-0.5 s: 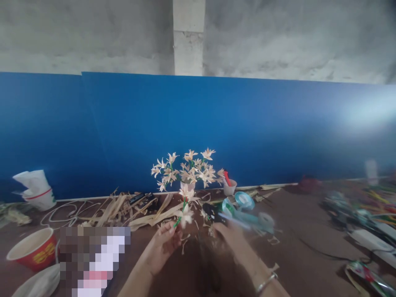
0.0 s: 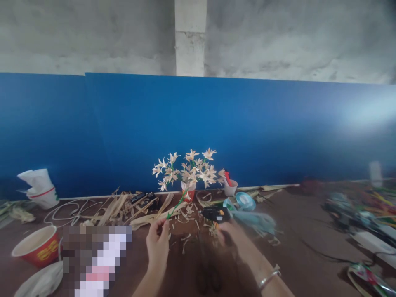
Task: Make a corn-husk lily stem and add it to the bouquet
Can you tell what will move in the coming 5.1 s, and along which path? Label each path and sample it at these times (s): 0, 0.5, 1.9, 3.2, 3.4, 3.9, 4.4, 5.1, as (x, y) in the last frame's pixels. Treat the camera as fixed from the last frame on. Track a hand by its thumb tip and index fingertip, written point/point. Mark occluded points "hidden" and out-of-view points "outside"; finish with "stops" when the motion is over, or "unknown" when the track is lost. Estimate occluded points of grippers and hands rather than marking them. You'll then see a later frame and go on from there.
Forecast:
corn-husk lily sprig with green stem: (180, 203) (201, 212) (196, 213) (199, 211) stops
black hot glue gun: (216, 215) (204, 224) (207, 234) (202, 225) (203, 224) (202, 225) (204, 224) (205, 223)
left hand: (170, 221)/(168, 222) (181, 233)/(184, 232) stops
right hand: (219, 225)/(218, 231) (208, 235)/(207, 239) (213, 245)/(212, 246) (206, 237)/(208, 243) (206, 234)/(208, 243) (205, 237)/(205, 242) (207, 235)/(207, 240) (207, 235)/(205, 238)

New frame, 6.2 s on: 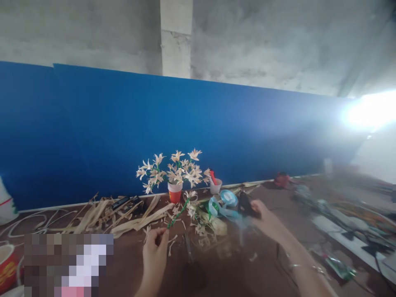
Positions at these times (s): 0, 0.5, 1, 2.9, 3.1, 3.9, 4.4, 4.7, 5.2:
corn-husk lily sprig with green stem: (182, 210) (187, 208) (187, 206) (190, 208) (182, 207) (183, 206) (184, 208) (189, 210) (188, 210)
black hot glue gun: (246, 205) (244, 215) stops
right hand: (249, 218)/(245, 208) (214, 214)/(211, 214) (184, 222)/(179, 220) (177, 228)/(174, 227) (186, 227)/(181, 229) (186, 227)/(182, 231) (182, 227)/(179, 220) (180, 214)/(179, 218) (181, 229)/(182, 232)

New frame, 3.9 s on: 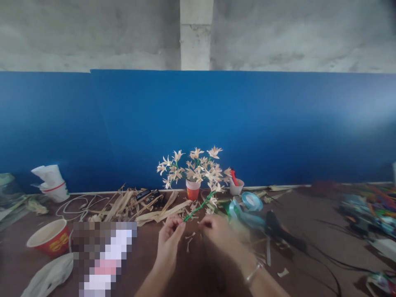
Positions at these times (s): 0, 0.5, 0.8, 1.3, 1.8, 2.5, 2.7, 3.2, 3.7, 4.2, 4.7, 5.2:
corn-husk lily sprig with green stem: (202, 205) (203, 207) (208, 210) stops
left hand: (184, 223)/(182, 225) (186, 223)/(184, 226) (188, 226)/(186, 228) (187, 224)/(185, 226) (190, 226)/(188, 229) (194, 230)/(192, 223) (193, 230)/(193, 227) (192, 225)/(193, 233) (193, 228)/(191, 237) (190, 226)/(189, 234) (192, 231)/(192, 234) (191, 228)/(191, 232)
right hand: (205, 226)/(200, 230) (201, 226)/(197, 218) (199, 213)/(197, 217) (200, 228)/(200, 231) (197, 215)/(197, 218) (198, 217)/(198, 220) (199, 218)/(197, 220) (198, 220)/(196, 221) (198, 224)/(196, 225) (198, 224)/(196, 226) (196, 219)/(197, 228) (193, 220)/(192, 222)

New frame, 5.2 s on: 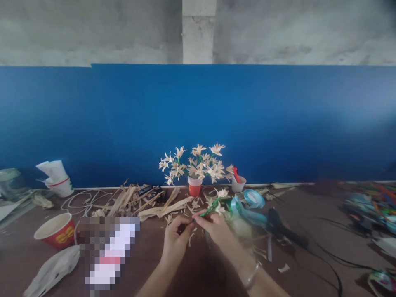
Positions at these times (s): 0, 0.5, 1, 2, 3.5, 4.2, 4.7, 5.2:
corn-husk lily sprig with green stem: (211, 208) (205, 205) (202, 200) (189, 206) (175, 214) (176, 213) (180, 209) (182, 209)
left hand: (193, 223)/(193, 227) (193, 221)/(193, 227) (202, 228)/(197, 227) (194, 222)/(190, 222) (183, 214)/(183, 216) (183, 215)/(184, 220) (184, 217)/(185, 218) (186, 218)/(184, 221)
right hand: (195, 215)/(194, 217) (192, 221)/(190, 218) (197, 218)/(201, 224) (191, 230)/(198, 236) (197, 223)/(197, 230) (197, 230)/(197, 237) (190, 230)/(189, 238) (189, 227)/(187, 238)

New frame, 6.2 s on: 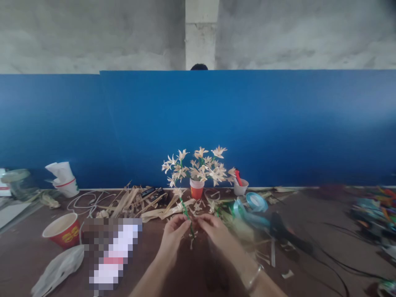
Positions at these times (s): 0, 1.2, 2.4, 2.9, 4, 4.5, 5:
corn-husk lily sprig with green stem: (185, 210) (218, 206) (197, 148) (201, 145) hidden hidden hidden
left hand: (191, 221)/(189, 222) (200, 235)/(204, 238) (190, 219)/(194, 221) (190, 220)/(194, 222) (190, 220)/(194, 224) (191, 212)/(191, 207) (191, 168)/(195, 169)
right hand: (198, 221)/(194, 221) (224, 198)/(225, 205) (200, 150)/(200, 157) (202, 151)/(201, 156) (201, 161)/(200, 166) (215, 185)/(213, 186) (193, 165)/(192, 168)

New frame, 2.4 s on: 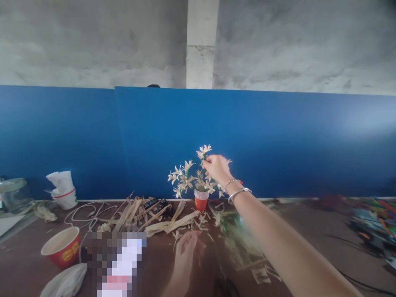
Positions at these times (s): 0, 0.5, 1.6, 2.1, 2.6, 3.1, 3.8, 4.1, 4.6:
left hand: (198, 233)/(201, 235) (199, 233)/(201, 235) (198, 233)/(202, 238) (199, 224)/(198, 219) (197, 178)/(200, 180) (203, 177)/(204, 179) (202, 178)/(203, 181) (202, 179)/(203, 180) (200, 181)/(204, 191)
right hand: (207, 161)/(206, 167) (208, 162)/(207, 167) (208, 171)/(206, 176) (222, 196)/(220, 197) (199, 176)/(198, 178) (206, 177)/(207, 183) (211, 179)/(211, 184) (212, 178)/(212, 184) (212, 174)/(205, 168)

